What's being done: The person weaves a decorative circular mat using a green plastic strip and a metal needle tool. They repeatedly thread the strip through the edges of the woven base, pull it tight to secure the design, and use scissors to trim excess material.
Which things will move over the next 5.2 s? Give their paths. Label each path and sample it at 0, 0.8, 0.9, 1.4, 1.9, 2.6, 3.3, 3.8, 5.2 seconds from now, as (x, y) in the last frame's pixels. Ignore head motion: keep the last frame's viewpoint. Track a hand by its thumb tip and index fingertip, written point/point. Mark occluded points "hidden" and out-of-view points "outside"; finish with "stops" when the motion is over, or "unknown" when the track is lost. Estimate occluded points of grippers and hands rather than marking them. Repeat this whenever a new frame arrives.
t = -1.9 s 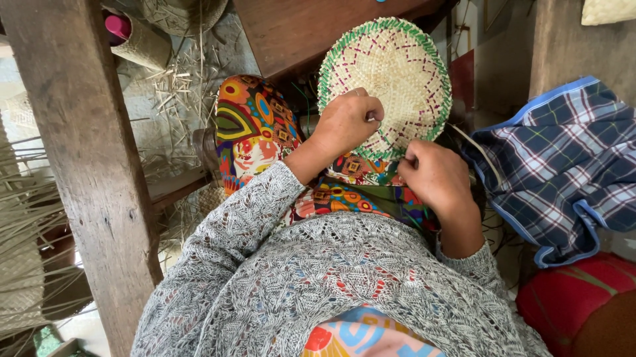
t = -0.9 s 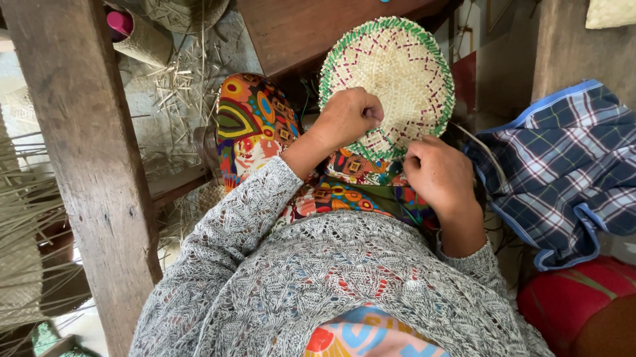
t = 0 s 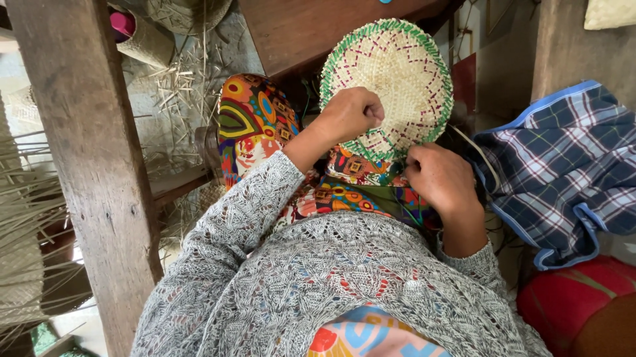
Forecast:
round woven mat with green rim: (387, 89) (400, 89) (398, 98) (228, 122) outside (248, 135) (236, 175) (227, 179) (246, 167)
long green plastic strip: hidden hidden hidden hidden hidden outside outside outside (327, 177)
left hand: (378, 125)/(378, 121) (369, 102)/(373, 58) (378, 114)/(429, 80) (392, 28)/(390, 43) outside (260, 54)/(257, 35) (238, 33)/(244, 39) (257, 46)/(267, 20) (310, 65)/(320, 71)
right hand: (410, 165)/(409, 168) (418, 146)/(427, 153) (419, 151)/(425, 154) (460, 144)/(452, 123) unknown

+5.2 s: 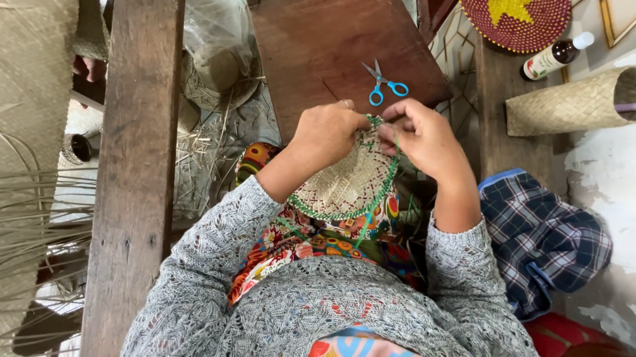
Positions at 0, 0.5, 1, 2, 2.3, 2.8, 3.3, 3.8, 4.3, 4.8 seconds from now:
round woven mat with green rim: (343, 169) (354, 121) (307, 110) (323, 182) (320, 185) (327, 208) stops
long green plastic strip: (383, 188) (419, 201) (408, 14) (396, 106) (425, 88) (395, 105) (369, 101) (401, 88) (404, 63) (371, 123)
left hand: (353, 130)/(359, 134) (364, 88)/(363, 93) (329, 53)/(335, 58) (347, 145)/(349, 140) (335, 154)/(341, 144) (388, 122)/(391, 118) (325, 38)/(365, 64) (394, 71)/(393, 60) (376, 70)/(375, 66) (397, 69)/(403, 66)
right hand: (383, 133)/(383, 120) (436, 217)/(423, 222) (563, 81)/(559, 60) (417, 78)/(411, 72) (444, 63)/(435, 57) (401, 84)/(390, 74) (379, 86)/(372, 81) (390, 57)/(386, 47) (407, 79)/(399, 63) (391, 70)/(394, 80)

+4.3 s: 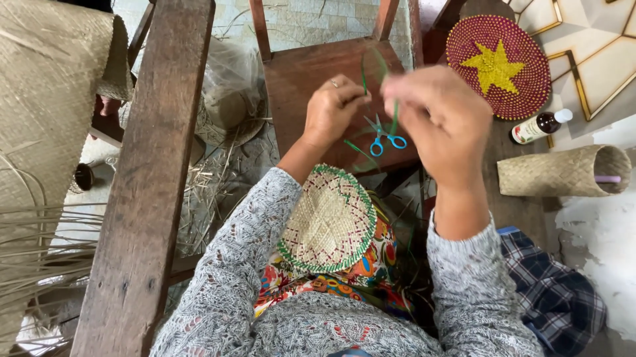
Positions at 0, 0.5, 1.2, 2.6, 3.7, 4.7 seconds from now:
round woven mat with green rim: (324, 218) (324, 218) (324, 218) (324, 218) (328, 223) (338, 213)
long green plastic strip: (383, 74) (365, 133) (379, 148) (379, 165) (332, 114) (327, 121)
left hand: (370, 98)/(369, 95) (386, 93)/(390, 90) (374, 118)/(372, 97) (366, 93)/(366, 89) (332, 174)/(330, 173) (330, 180)/(318, 178)
right hand: (393, 99)/(386, 86) (383, 99)/(386, 108) (381, 91)/(384, 94) (360, 134)/(378, 112) (410, 147)/(414, 148) (348, 152)/(354, 156)

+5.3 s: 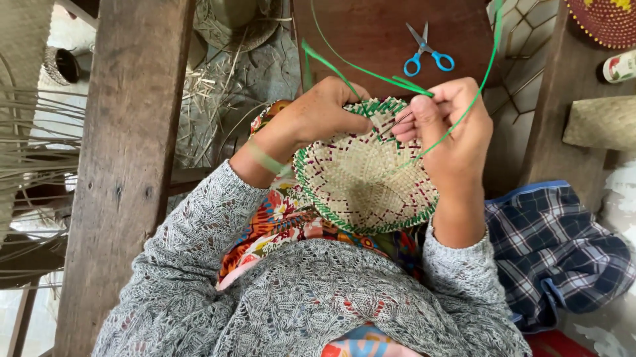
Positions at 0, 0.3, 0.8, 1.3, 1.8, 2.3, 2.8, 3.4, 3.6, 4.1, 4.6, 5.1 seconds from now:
long green plastic strip: (485, 77) (482, 54) (481, 49) (486, 46) (489, 45) (483, 46) (479, 49) (453, 42) (424, 27) (436, 27) (435, 24) (429, 21)
left hand: (368, 128)/(368, 125) (373, 133)/(379, 122) (373, 133)/(377, 121) (378, 133)/(381, 120) (377, 135)/(382, 122) (379, 136)/(382, 121) (382, 137)/(384, 122) (379, 142)/(385, 126) (377, 147)/(384, 130) (375, 143)/(383, 122) (380, 141)/(384, 120) (375, 147)/(368, 131)
right hand: (421, 96)/(429, 104) (437, 100)/(437, 104) (449, 96)/(450, 99) (445, 98)/(448, 103) (447, 99)/(450, 103) (447, 98)/(449, 104) (439, 112)/(444, 116) (434, 101)/(437, 104) (425, 102)/(430, 106) stops

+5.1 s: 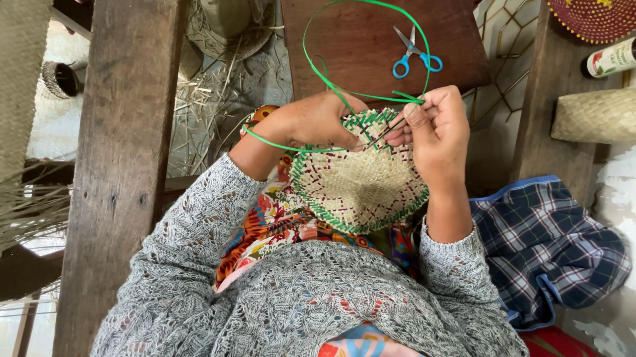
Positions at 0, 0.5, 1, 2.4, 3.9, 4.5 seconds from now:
round woven mat with green rim: (359, 172) (355, 172) (355, 171) (352, 170) (371, 164) (376, 165)
long green plastic strip: (415, 24) (413, 24) (412, 24) (421, 21) (399, 42) (451, 12)
metal needle tool: (387, 132) (382, 133) (383, 132) (379, 133) (372, 136) (379, 136)
left hand: (368, 148)/(361, 132) (361, 147)/(357, 133) (362, 148)/(364, 120) (356, 143)/(361, 123) (366, 145)/(379, 107) (372, 146)/(385, 105)
right hand: (414, 104)/(422, 108) (405, 109)/(414, 112) (411, 106)/(415, 110) (402, 106)/(409, 111) (392, 104)/(399, 90) (399, 95)/(409, 89)

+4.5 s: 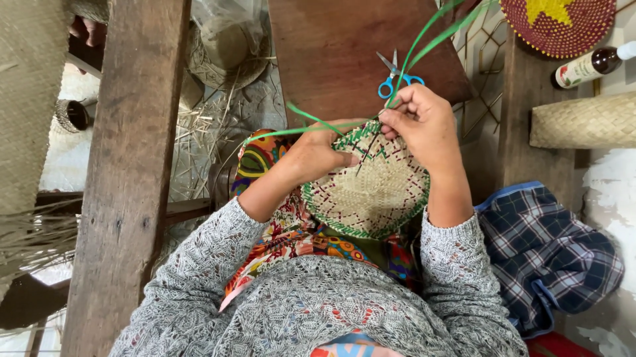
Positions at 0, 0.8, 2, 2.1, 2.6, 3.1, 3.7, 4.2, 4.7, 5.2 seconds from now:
round woven mat with green rim: (366, 178) (396, 128) (396, 128) (397, 124) (353, 54) (356, 46) (367, 34) outside outside outside
long green plastic strip: (422, 38) (244, 46) (341, 22) (348, 13) (261, 33) (274, 38) (294, 28) (313, 52) (303, 48) (366, 34)
metal needle tool: (368, 152) (365, 131) (362, 147) (363, 145) (355, 169) (359, 141) hidden hidden hidden hidden
left hand: (360, 161)/(370, 122) (357, 128)/(345, 68) (363, 125)/(346, 76) (363, 123)/(345, 73) (308, 75)/(274, 32) (303, 73)/(284, 51) (299, 73)/outside (223, 39)/outside (68, 31)/outside (226, 58)/(210, 24)
right hand: (383, 113)/(391, 107) (365, 156)/(374, 158) (362, 169)/(369, 179) (362, 167)/(368, 178) (357, 184)/(358, 193) (351, 152)/(349, 142) (372, 129)/(367, 136) (401, 130)/(400, 144) (422, 149)/(420, 151) (384, 127)/(382, 133)

